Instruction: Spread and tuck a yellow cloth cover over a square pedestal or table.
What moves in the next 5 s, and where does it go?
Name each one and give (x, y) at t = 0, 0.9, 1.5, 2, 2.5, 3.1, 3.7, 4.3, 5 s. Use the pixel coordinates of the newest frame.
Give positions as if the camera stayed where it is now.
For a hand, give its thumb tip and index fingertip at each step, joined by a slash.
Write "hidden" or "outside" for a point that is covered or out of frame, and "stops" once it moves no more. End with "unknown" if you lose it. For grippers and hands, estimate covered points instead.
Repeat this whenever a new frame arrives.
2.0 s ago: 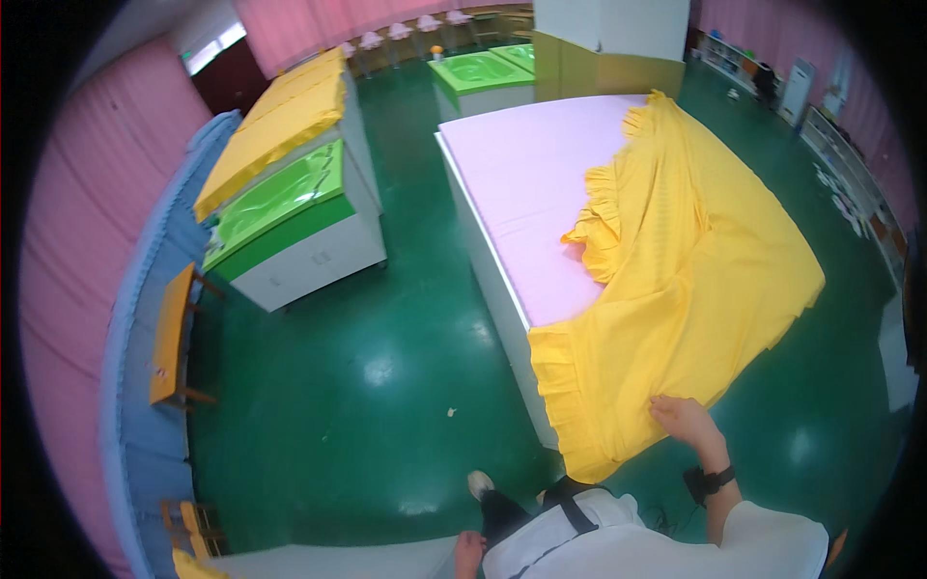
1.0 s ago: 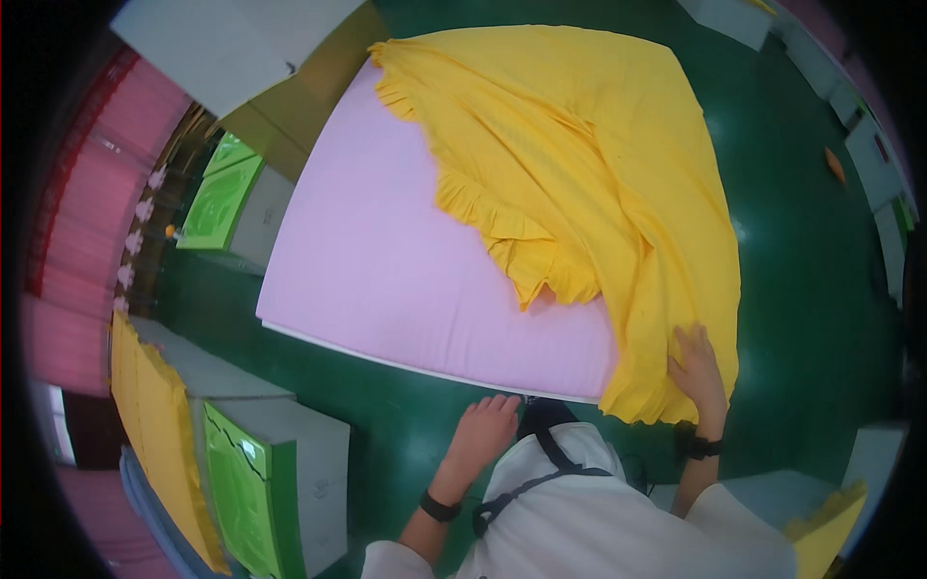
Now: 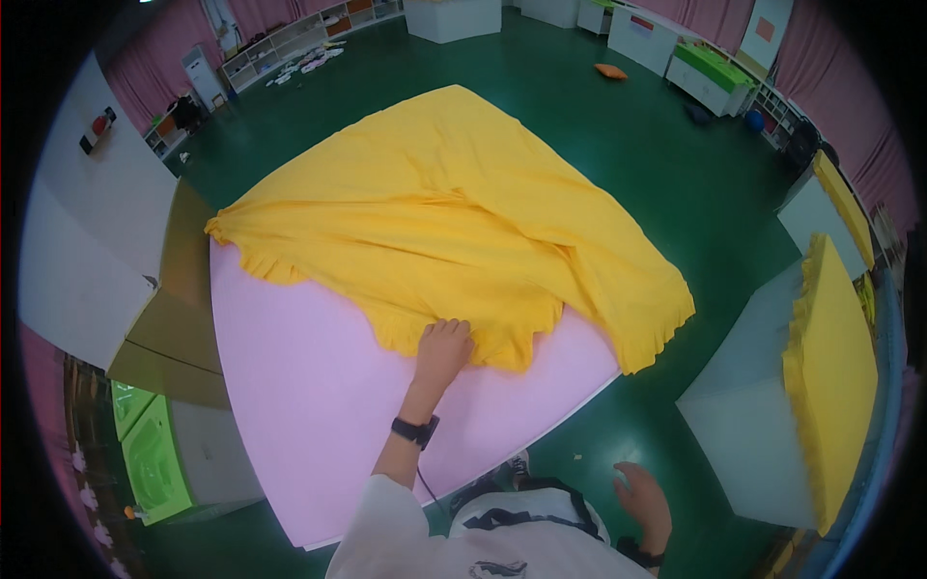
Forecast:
yellow ruffled cloth cover: (466, 224) (384, 301) (338, 362) (369, 348) (361, 348) (377, 325) (339, 333) (361, 322) (344, 311)
left hand: (463, 342)/(461, 335) (282, 495)/(290, 493) (254, 536)/(262, 537) (297, 527)/(303, 528) (312, 549)/(311, 556) (311, 539)/(313, 538) (258, 490)/(261, 489) (244, 474)/(248, 473) (216, 332)/(219, 326)
right hand: (618, 482)/(620, 468) (489, 413)/(480, 398) (405, 527)/(420, 510) (435, 518)/(442, 513) (445, 492)/(453, 490) (475, 487)/(479, 483) (377, 532)/(397, 527) (378, 506)/(407, 524) (366, 521)/(398, 530)

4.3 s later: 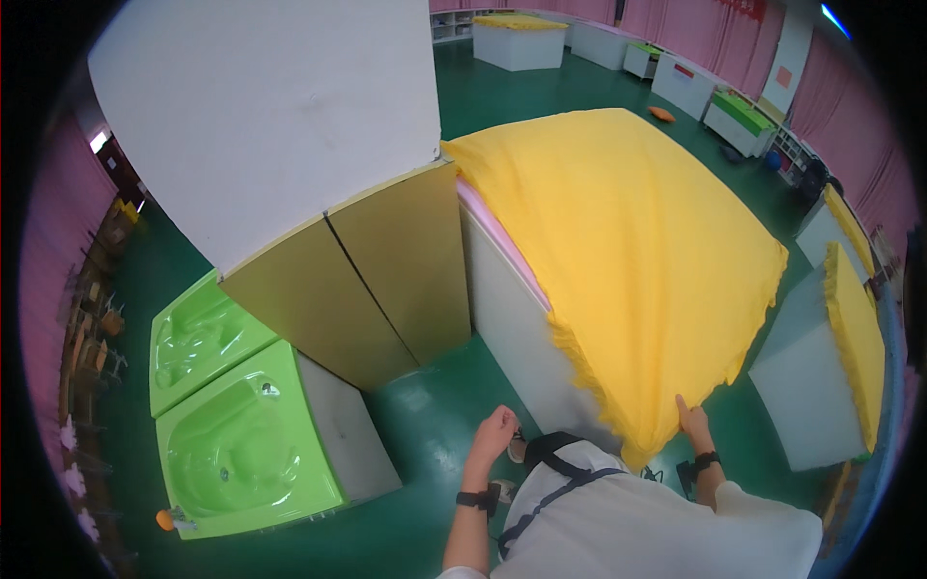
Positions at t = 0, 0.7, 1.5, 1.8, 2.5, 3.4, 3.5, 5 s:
yellow ruffled cloth cover: (637, 253) (613, 245) (606, 223) (603, 222) (608, 233) (598, 234) (597, 233) (591, 228)
left hand: (511, 417)/(510, 417) (487, 243)/(481, 241) (467, 185)/(451, 180) (471, 179)/(456, 175) (469, 192)/(479, 192) (468, 241)/(473, 244) (471, 242)/(477, 244) (465, 249)/(474, 251)
right hand: (679, 398)/(687, 418) (681, 409)/(699, 412) (563, 339)/(568, 321) (561, 341)/(565, 334) (542, 377)/(544, 382) (573, 393)/(572, 388) (572, 393)/(571, 387) (563, 375)/(548, 374)

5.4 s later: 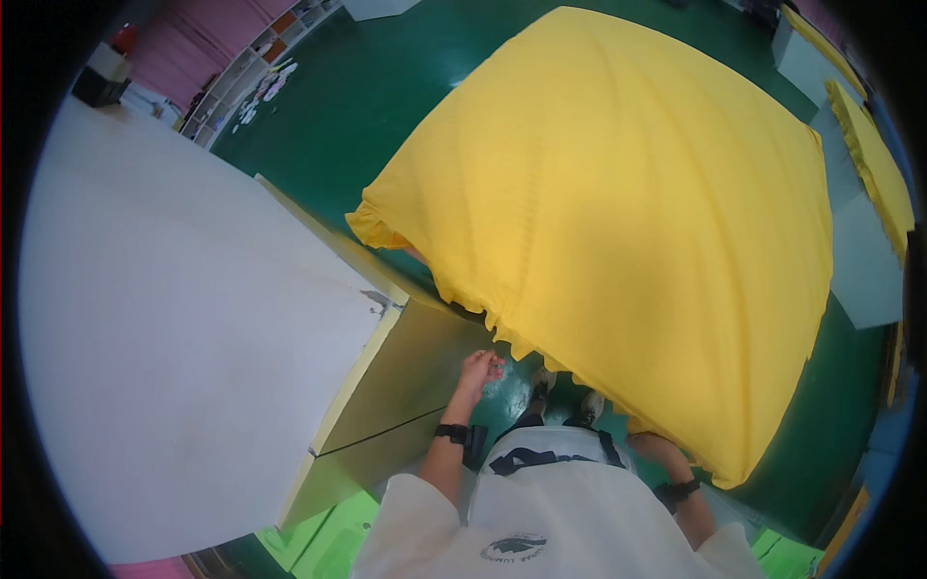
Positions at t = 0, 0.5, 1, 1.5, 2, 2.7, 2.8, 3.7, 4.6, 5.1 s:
yellow ruffled cloth cover: (616, 229) (598, 201) (581, 190) (577, 197) (575, 196) (586, 198) (588, 199) (624, 185) (589, 188) (586, 188)
left hand: (492, 352)/(494, 357) (469, 437)/(473, 434) (484, 508)/(488, 506) (464, 506)/(470, 505) (476, 500)/(473, 491) (496, 369)/(492, 353) (497, 338)/(490, 324) (498, 373)/(503, 376) (498, 461)/(496, 458) (500, 457)/(499, 454)
right hand: (624, 443)/(628, 437) (466, 292)/(475, 287) (404, 262)/(404, 255) (372, 264)/(371, 272) (439, 289)/(417, 272) (491, 293)/(477, 282) (500, 299)/(487, 289) (423, 262)/(416, 270) (436, 297)/(436, 289) (441, 287)/(434, 286)

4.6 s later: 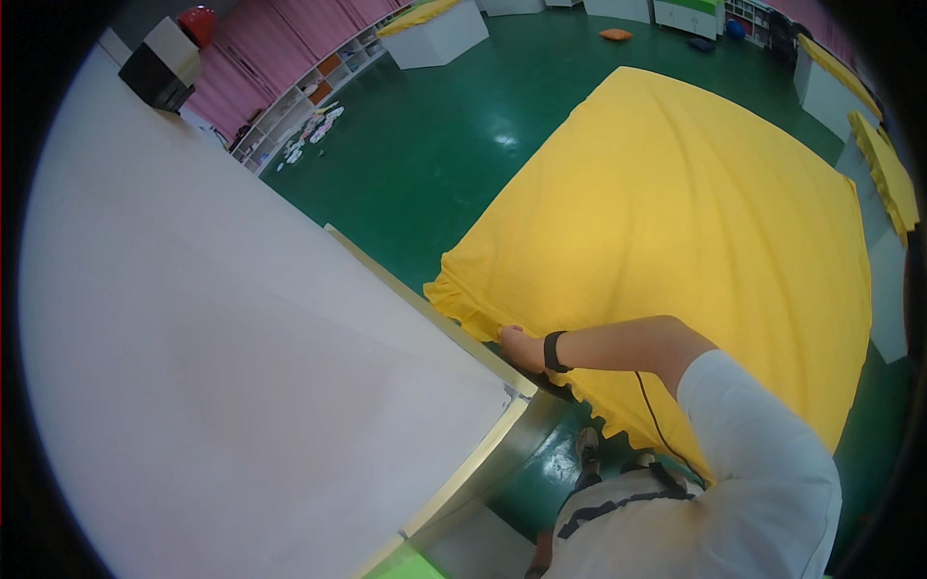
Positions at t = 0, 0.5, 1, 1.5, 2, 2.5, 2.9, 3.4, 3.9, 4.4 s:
yellow ruffled cloth cover: (672, 261) (673, 262) (667, 266) (670, 273) (671, 274) (667, 274) (670, 275) (653, 249) (676, 249) (670, 239)
left hand: (557, 525)/(554, 522) (562, 521)/(559, 518) (558, 524)/(555, 521) (551, 520)/(547, 517) (573, 394)/(556, 381) (540, 375)/(537, 365) (545, 376)/(540, 372) (556, 386)/(554, 381) (584, 369)/(582, 364) (565, 382)/(563, 375)
right hand: (519, 367)/(518, 359) (529, 359)/(520, 357) (523, 363)/(499, 356) (539, 366)/(507, 334) (563, 384)/(547, 352) (572, 389)/(551, 355) (559, 382)/(542, 353) (514, 366)/(506, 360) (494, 307)/(484, 303) (489, 332)/(484, 328)

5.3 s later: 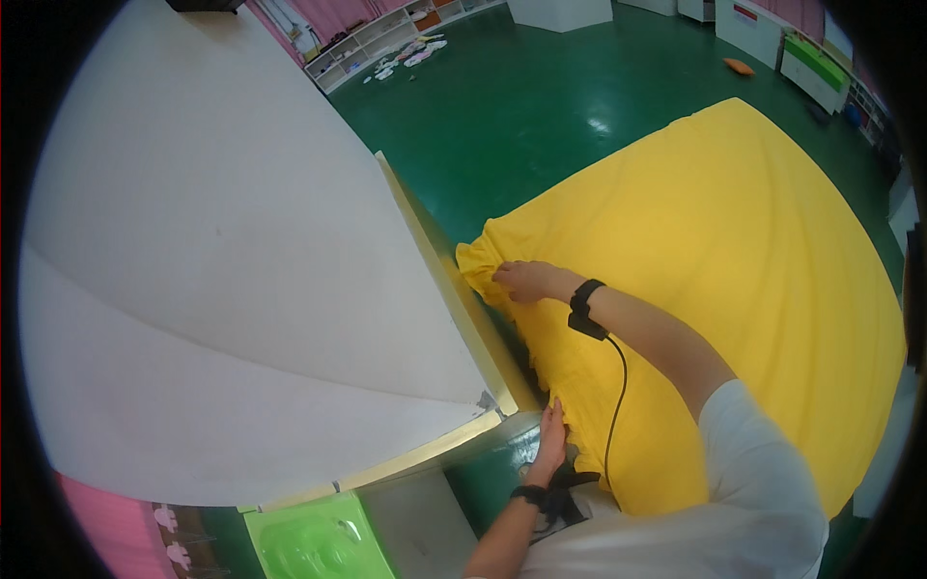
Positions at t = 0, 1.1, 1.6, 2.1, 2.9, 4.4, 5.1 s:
yellow ruffled cloth cover: (713, 297) (747, 355) (731, 353) (684, 350) (693, 372) (796, 435) (803, 436)
left hand: (558, 403)/(567, 402) (679, 328)/(669, 320) (497, 257)/(487, 255) (458, 253)/(450, 256) (452, 231)/(453, 226) (684, 537)/(702, 516) outside

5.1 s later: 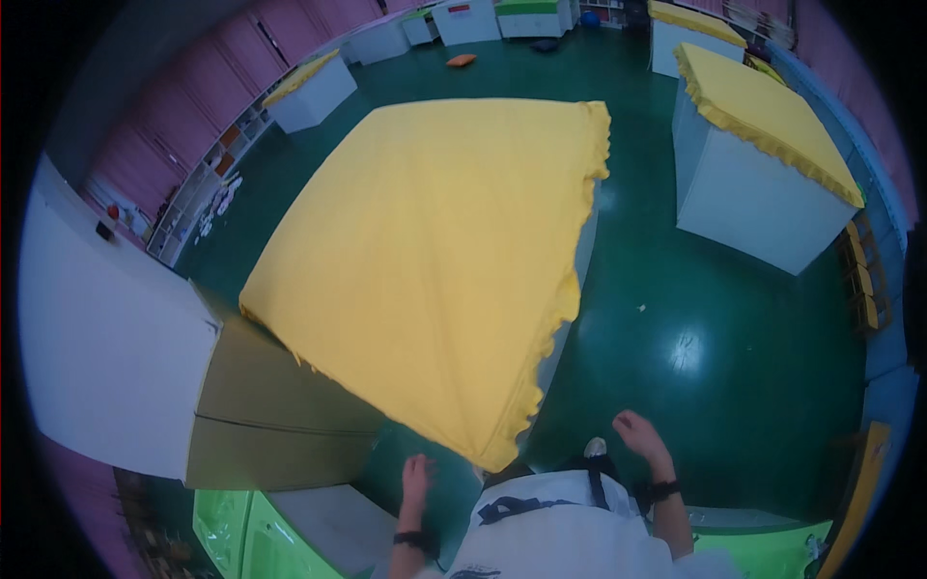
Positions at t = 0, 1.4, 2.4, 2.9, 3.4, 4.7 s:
yellow ruffled cloth cover: (442, 253) (440, 232) (460, 207) (468, 193) (469, 196) (462, 223)
left hand: (423, 460)/(424, 458) (500, 480)/(499, 460) (567, 314)/(555, 322) (583, 286)/(574, 295) (581, 257)/(580, 262) (707, 289)/(712, 285)
right hand: (614, 426)/(615, 426) (610, 199)/(606, 210) (609, 204)/(616, 208) (608, 152)/(602, 160) (614, 166)/(619, 167) (600, 125)/(601, 135)

